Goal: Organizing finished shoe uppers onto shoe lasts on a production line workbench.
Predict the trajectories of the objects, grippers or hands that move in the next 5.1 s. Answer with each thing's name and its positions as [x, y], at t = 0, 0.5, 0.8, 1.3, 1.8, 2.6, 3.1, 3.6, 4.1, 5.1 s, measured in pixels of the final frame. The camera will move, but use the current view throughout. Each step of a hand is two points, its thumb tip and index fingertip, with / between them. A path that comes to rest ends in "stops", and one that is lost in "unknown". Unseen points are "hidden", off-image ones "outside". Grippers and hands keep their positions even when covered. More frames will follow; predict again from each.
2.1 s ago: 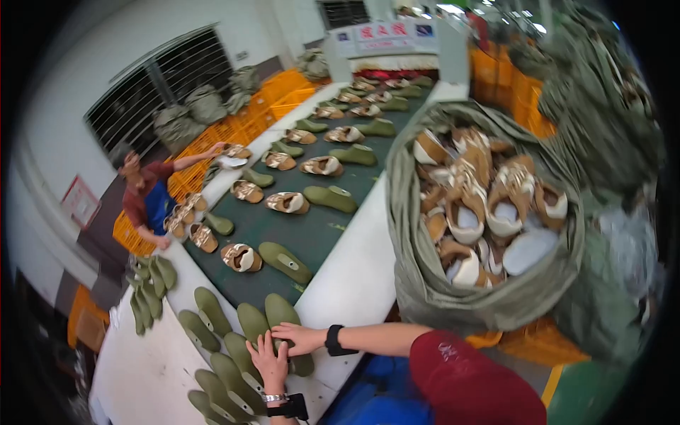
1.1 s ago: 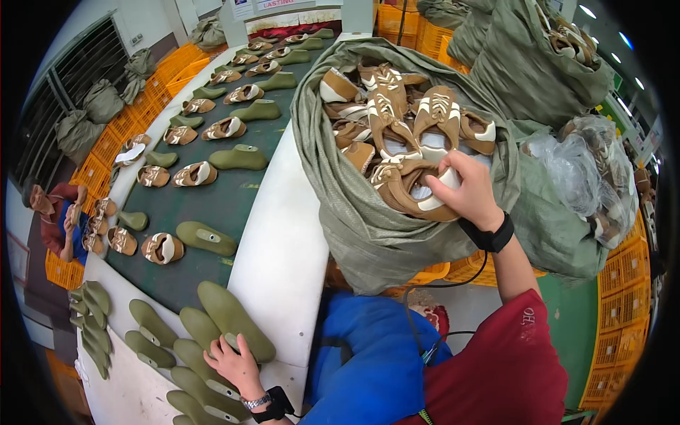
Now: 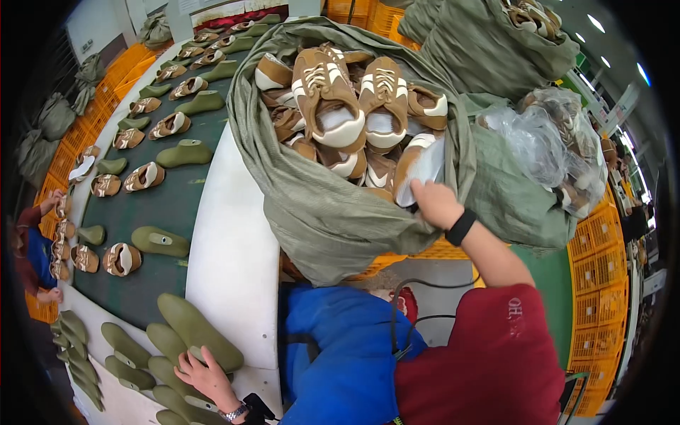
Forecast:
brown and white shoe upper: [419, 168] [439, 115] [405, 79] [326, 127] stops
brown and white shoe upper: [384, 101] [384, 101] [395, 104] [412, 109] [391, 139] [386, 147] stops
brown and white shoe upper: hidden hidden hidden hidden hidden [333, 44] [391, 22] [131, 314] [157, 399] [147, 363]
left hand: [203, 351]/[189, 354] [203, 351]/[190, 354] [203, 353]/[191, 357] [205, 355]/[193, 358] [204, 359]/[193, 363] [210, 367]/[198, 369] [210, 370]/[194, 371] [120, 377]/[139, 309] [140, 410]/[131, 372] [148, 381]/[150, 365]
right hand: [415, 203]/[418, 185] [455, 108]/[458, 112] [445, 44]/[431, 46] [417, 139]/[424, 126] [397, 193]/[414, 184] [373, 35]/[376, 31] outside [48, 227]/[59, 236] [150, 392]/[119, 397] [196, 378]/[186, 358]

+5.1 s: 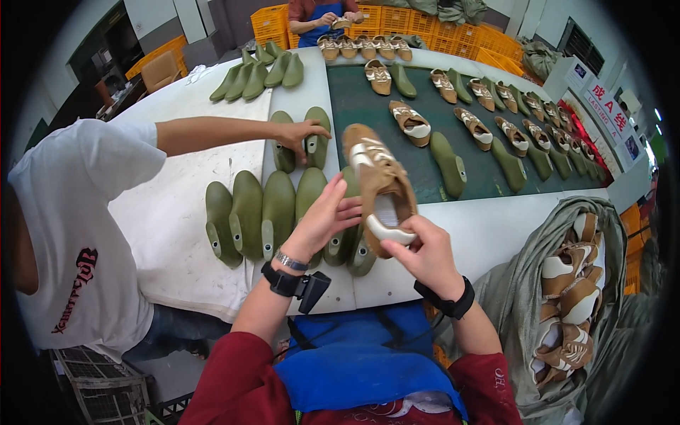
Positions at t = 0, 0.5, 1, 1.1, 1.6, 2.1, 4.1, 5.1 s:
brown and white shoe upper: [380, 189] [451, 227] [479, 164] [506, 170] [435, 177] [434, 192] [415, 248] [415, 248]
left hand: [342, 182]/[344, 179] [364, 249]/[355, 220] stops
right hand: [384, 247]/[402, 235] [444, 263]/[451, 258] [446, 229]/[455, 224] [453, 226]/[463, 226] [430, 252]/[449, 250] [415, 229]/[429, 228] [576, 275]/[575, 265] [435, 232]/[412, 188]

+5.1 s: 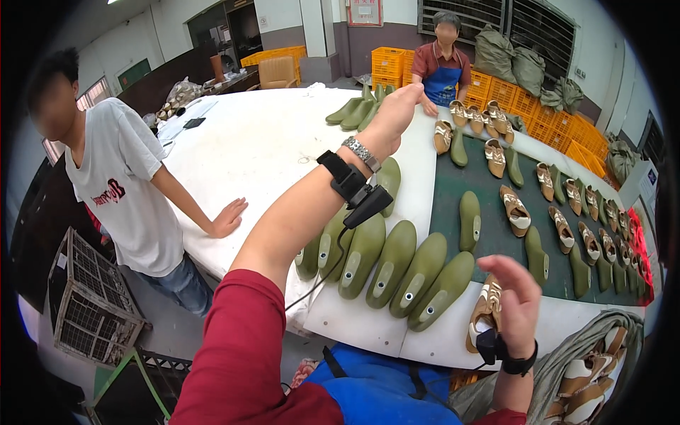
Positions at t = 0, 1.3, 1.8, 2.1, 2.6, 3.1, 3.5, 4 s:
left hand: [426, 81]/[424, 87] [379, 187]/[373, 171] [377, 85]/[372, 93] [381, 91]/[373, 91] [426, 168]/[429, 144] [352, 250]/[350, 234] [372, 254]/[367, 236] [369, 260]/[367, 242]
right hand: [502, 295]/[496, 258] [335, 357]/[341, 352] [289, 331]/[281, 329] [296, 287]/[291, 293] [329, 333]/[320, 333] [401, 295]/[403, 283] [398, 284]/[393, 262] [436, 298]/[427, 270]

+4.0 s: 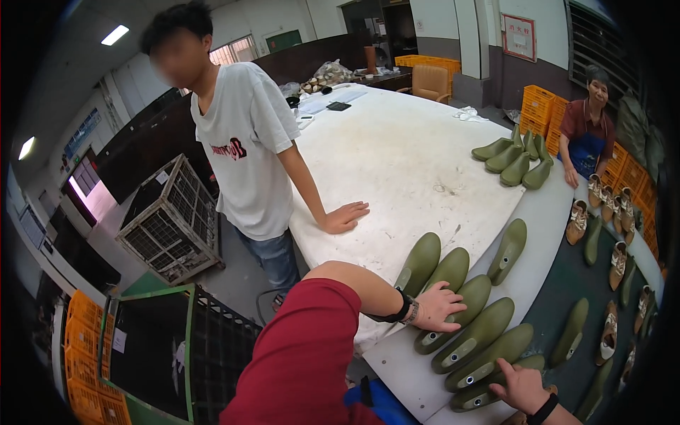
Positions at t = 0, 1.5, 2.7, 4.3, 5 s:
brown and white shoe upper: outside outside [533, 421] [577, 291] [577, 291]
left hand: [455, 327]/[463, 307] [456, 326]/[464, 307] [450, 323]/[460, 305] [440, 325]/[451, 308] [457, 321]/[463, 307]
right hand: [488, 396]/[499, 364] [458, 423]/[465, 400] outside [533, 335]/[536, 322] unknown

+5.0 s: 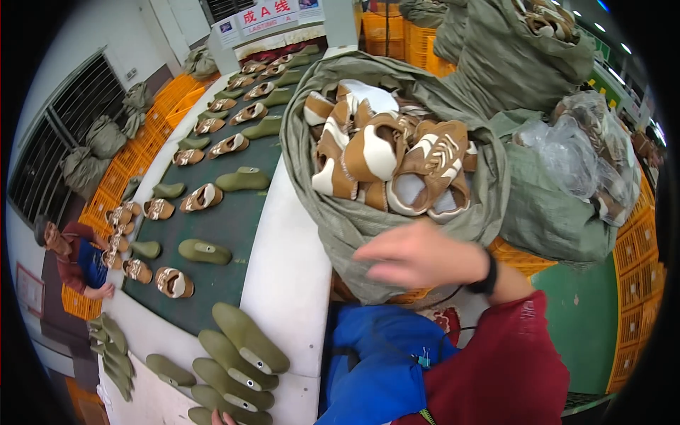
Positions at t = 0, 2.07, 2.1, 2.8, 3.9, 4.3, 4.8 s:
brown and white shoe upper: hidden [417, 63] [419, 81] [421, 125] [421, 125] [421, 125] hidden
brown and white shoe upper: hidden hidden hidden hidden [413, 64] [370, 58] [220, 227]
left hand: [225, 415]/[217, 411] [294, 201]/[272, 169] [306, 197]/[282, 163] [343, 178]/[323, 146] [351, 187]/[339, 158] [274, 112]/[224, 93] [102, 251]/[125, 242]
right hand: [377, 274]/[365, 257] [422, 74]/[412, 72] [426, 84]/[417, 83] [406, 95]/[408, 103] [418, 58]/[428, 53] [444, 26]/[417, 43] [340, 130]/[308, 161]

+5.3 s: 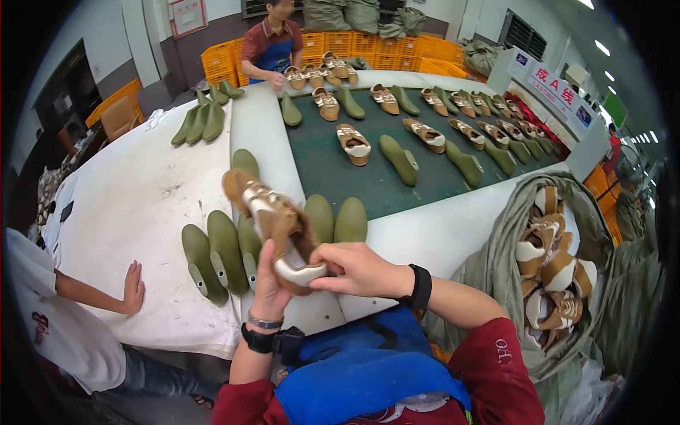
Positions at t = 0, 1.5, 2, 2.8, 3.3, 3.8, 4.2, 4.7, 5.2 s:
brown and white shoe upper: [275, 228] [233, 224] [312, 190] [286, 185] [284, 191] [276, 192] [313, 164] [311, 152] [311, 152]
green shoe last: [351, 228] [320, 172] [335, 168] stops
left hand: [267, 241]/[288, 228] [222, 227]/[243, 215] [296, 208]/[306, 206] [328, 254]/[309, 237] [328, 256]/[309, 241] [325, 256]/[307, 238] [324, 258]/[306, 241] [322, 259]/[305, 241] [326, 250]/[312, 235]
right hand: [316, 289]/[320, 264] [332, 188]/[324, 178] [332, 233]/[332, 220] [303, 226]/[305, 215] [304, 228]/[304, 222] [299, 226]/[300, 216] [308, 165]/[313, 160] [317, 185]/[304, 172] [345, 271]/[340, 250]

